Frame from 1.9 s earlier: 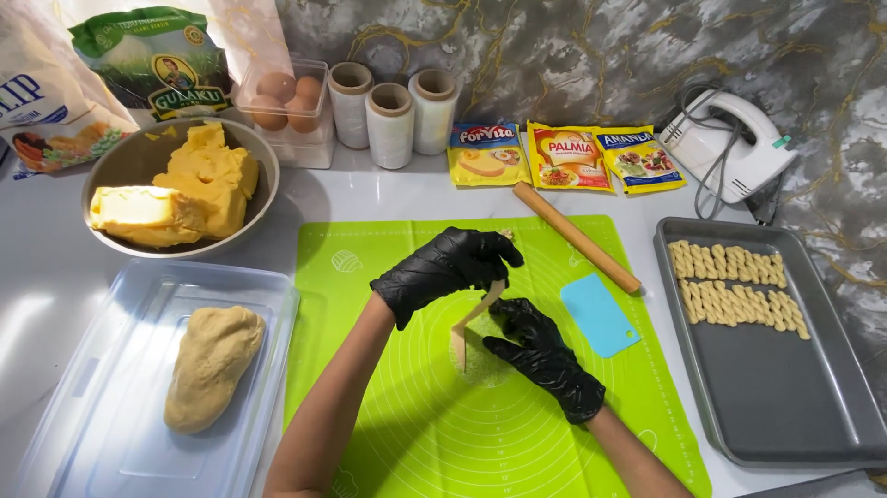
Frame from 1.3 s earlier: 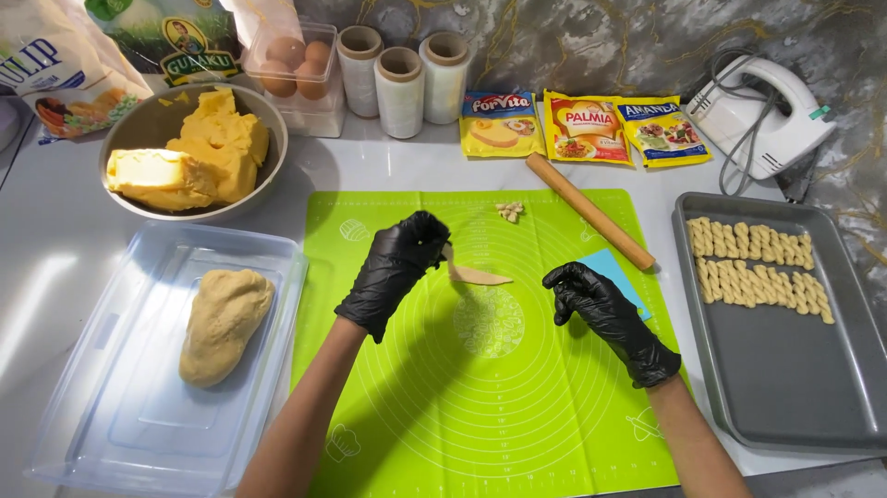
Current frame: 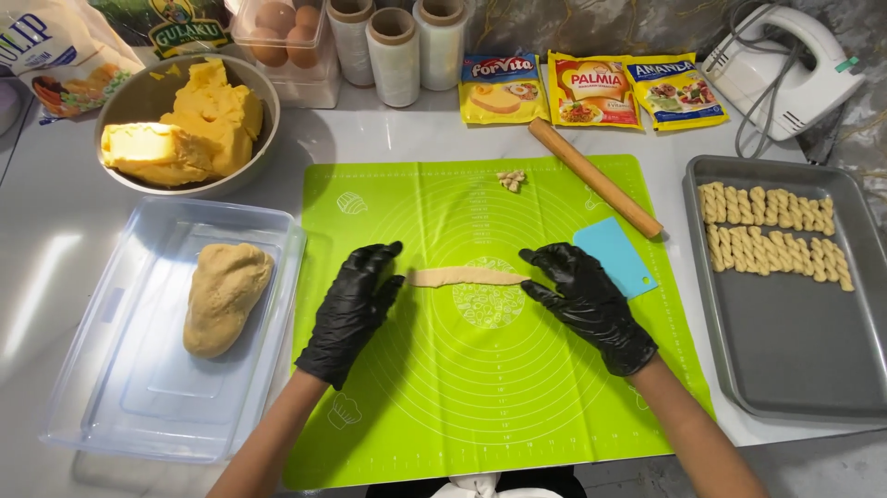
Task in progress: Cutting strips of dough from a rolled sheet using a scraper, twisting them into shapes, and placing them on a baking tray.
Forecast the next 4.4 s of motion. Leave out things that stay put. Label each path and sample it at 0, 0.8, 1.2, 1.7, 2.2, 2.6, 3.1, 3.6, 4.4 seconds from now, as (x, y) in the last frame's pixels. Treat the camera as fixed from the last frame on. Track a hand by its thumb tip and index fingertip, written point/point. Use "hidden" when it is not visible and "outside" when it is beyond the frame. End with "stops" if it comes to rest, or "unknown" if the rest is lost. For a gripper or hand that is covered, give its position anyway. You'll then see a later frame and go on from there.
thin strip of dough: (468, 277) (479, 281) (489, 294) (488, 292) (489, 297) (491, 298) (494, 304) (489, 281) (488, 287)
left hand: (399, 278)/(400, 243) (415, 292)/(413, 248) (423, 291)/(427, 260) (481, 296)/(483, 253) (457, 318)/(461, 270) (456, 326)/(468, 283) (447, 342)/(456, 297) (476, 307)/(487, 265) (469, 319)/(477, 276)
right hand: (521, 285)/(523, 254) (541, 280)/(540, 271) (546, 281)/(552, 263) (483, 308)/(494, 259) (496, 340)/(508, 279) (491, 328)/(509, 267) (510, 352)/(523, 289) (479, 321)/(490, 265) (484, 326)/(496, 266)

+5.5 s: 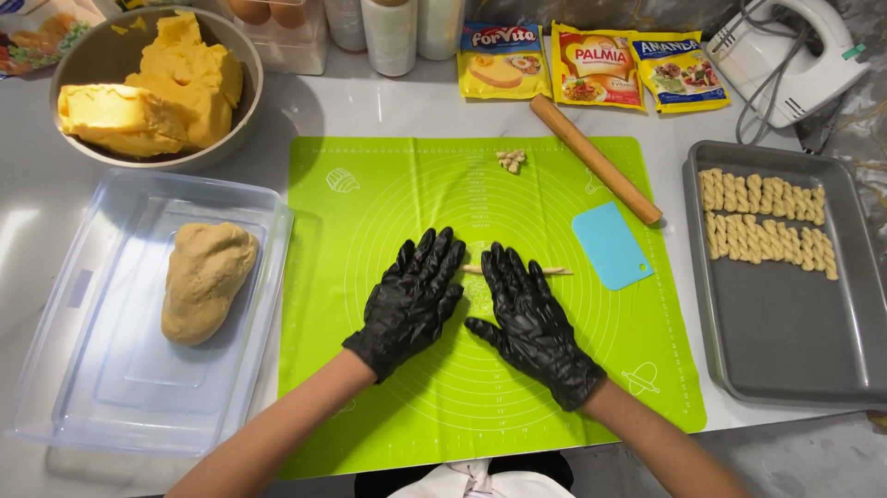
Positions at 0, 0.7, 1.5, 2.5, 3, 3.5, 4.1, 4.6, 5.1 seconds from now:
thin strip of dough: (478, 268) (480, 270) (483, 278) (491, 281) (489, 276) (475, 278) (484, 292) (487, 281) (471, 278)
left hand: (457, 289)/(466, 246) (437, 288)/(449, 246) (428, 308)/(438, 261) (495, 314)/(474, 252) (484, 295)/(460, 240) (451, 296)/(465, 254) (441, 323)/(458, 280) (456, 307)/(466, 251) (444, 308)/(460, 264)
right hand: (467, 322)/(483, 260) (469, 298)/(490, 243) (502, 312)/(507, 257) (491, 343)/(509, 273) (494, 335)/(512, 265) (465, 329)/(476, 266) (482, 349)/(497, 287) (451, 326)/(457, 271) (458, 324)/(471, 261)

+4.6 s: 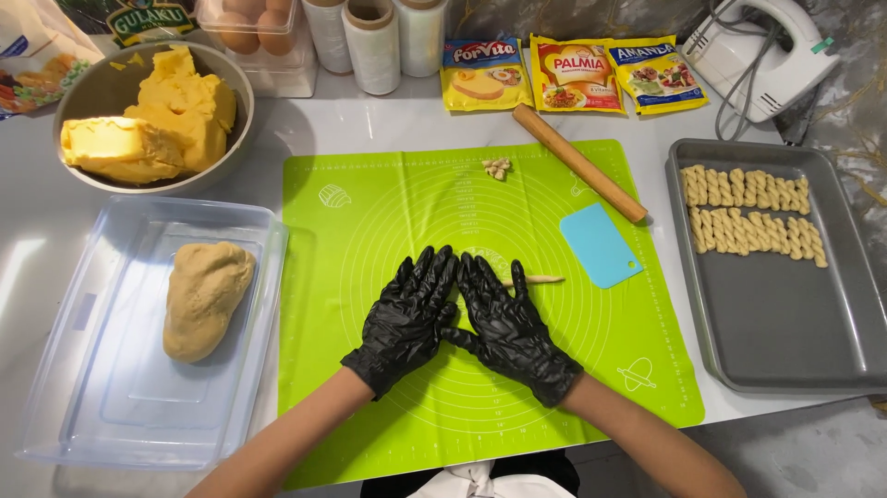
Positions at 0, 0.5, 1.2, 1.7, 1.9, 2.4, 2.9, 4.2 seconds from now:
thin strip of dough: (478, 282) (463, 280) (474, 284) (482, 284) (484, 290) (487, 300) (490, 284) (497, 279)
left hand: (449, 309)/(456, 253) (438, 312)/(451, 267) (437, 312)/(454, 272) (475, 315)/(478, 268) (470, 327)/(477, 282) (481, 320)/(479, 268) (483, 334)/(475, 275) (502, 329)/(490, 260)
right hand: (446, 329)/(449, 274) (453, 326)/(463, 264) (470, 321)/(476, 266) (483, 327)/(492, 267) (485, 336)/(494, 274) (496, 338)/(509, 284) (501, 335)/(512, 273) (504, 329)/(517, 269)

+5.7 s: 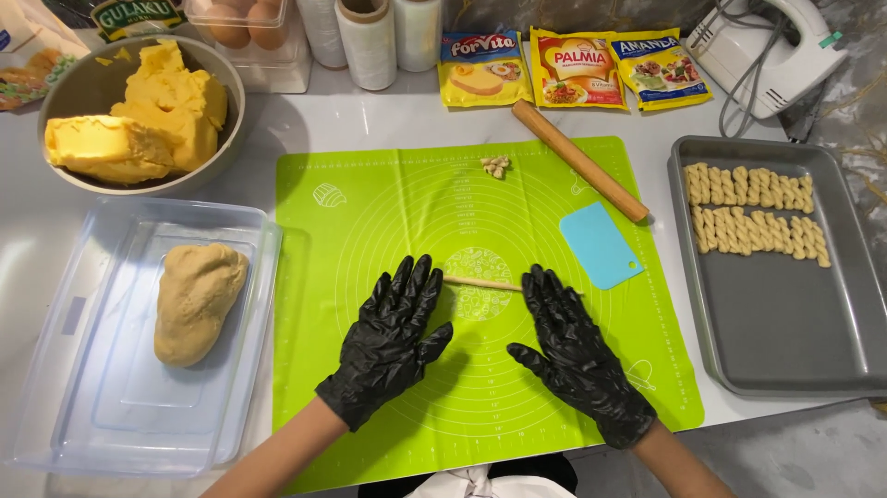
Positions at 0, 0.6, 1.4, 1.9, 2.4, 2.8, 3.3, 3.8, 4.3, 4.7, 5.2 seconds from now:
thin strip of dough: (484, 284) (479, 275) (470, 270) (472, 278) (494, 272) (496, 280) (494, 281) (491, 282) (499, 283) (496, 278) (491, 271)
left hand: (447, 332)/(443, 275) (446, 299)/(448, 250) (454, 301)/(460, 257) (442, 320)/(460, 276) (435, 307)/(442, 263) (436, 277)/(441, 235) (444, 276)/(440, 232) (437, 288)/(438, 246) (466, 251)/(475, 216) (467, 231)/(490, 198) (454, 203)/(470, 183)
right hand: (504, 351)/(519, 281) (477, 320)/(493, 259) (465, 321)/(469, 265) (470, 348)/(481, 285) (533, 301)/(543, 246) (537, 366)/(554, 302) (527, 397)/(536, 331) (533, 389)/(539, 328) (520, 407)/(520, 346) (549, 353)/(516, 336) (527, 353)/(522, 329)

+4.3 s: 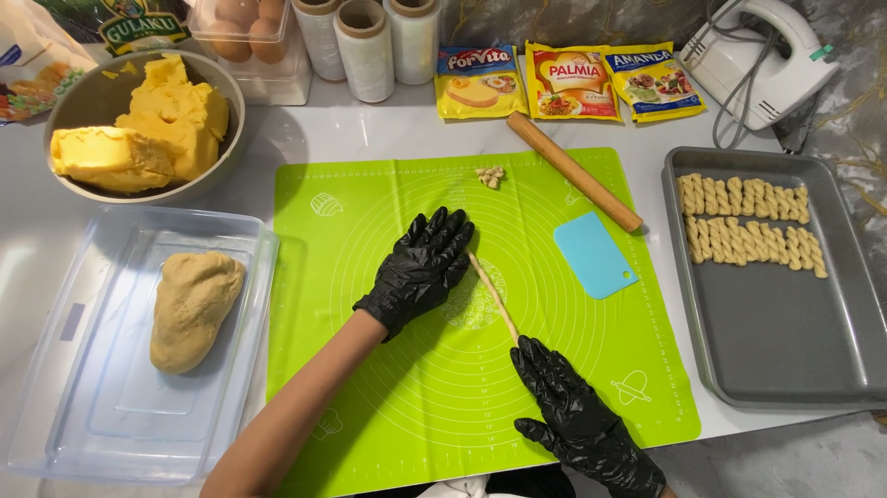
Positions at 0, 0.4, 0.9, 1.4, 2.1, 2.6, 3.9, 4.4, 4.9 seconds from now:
thin strip of dough: (493, 293) (491, 289) (487, 281) (486, 287) (481, 292) (480, 292) (480, 286) (499, 267) (506, 251)
left hand: (461, 262)/(470, 227) (463, 242)/(485, 210) (450, 215)/(465, 194) (455, 217)/(457, 212) (455, 227)/(460, 215) (471, 232)/(457, 217) (462, 217)/(467, 206) (505, 253)/(508, 218) (508, 254)/(506, 214)
right hand: (514, 418)/(515, 357) (544, 364)/(510, 347) (522, 364)/(517, 339) (507, 374)/(491, 359) (497, 387)/(472, 373) (491, 382)/(473, 363) (481, 374)/(457, 361) (527, 249)/(524, 239) (523, 240)/(522, 222)

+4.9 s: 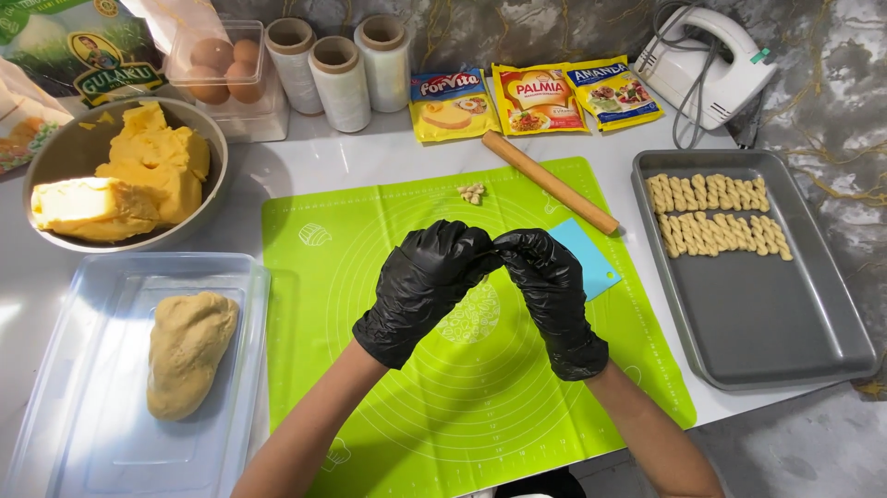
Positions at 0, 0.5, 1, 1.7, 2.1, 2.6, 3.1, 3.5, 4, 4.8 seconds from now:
thin strip of dough: (491, 267) (498, 259) (502, 274) (495, 287) (499, 290) stops
left hand: (493, 270)/(487, 232) (483, 250)/(490, 230) (471, 267)/(474, 267) (470, 287)/(494, 261) (480, 277)/(496, 256) (487, 289)/(496, 258) (484, 282)/(492, 269) (487, 291)/(497, 271) (491, 279)/(492, 279) (482, 291)/(485, 266)
right hand: (506, 255)/(503, 238) (473, 279)/(499, 240) (506, 271)/(491, 273) (507, 282)/(505, 276) (505, 288)/(512, 274) (511, 300)/(514, 280) (507, 284)/(510, 279) (510, 302)/(518, 288) (505, 291)/(510, 286) (511, 299)/(519, 286)

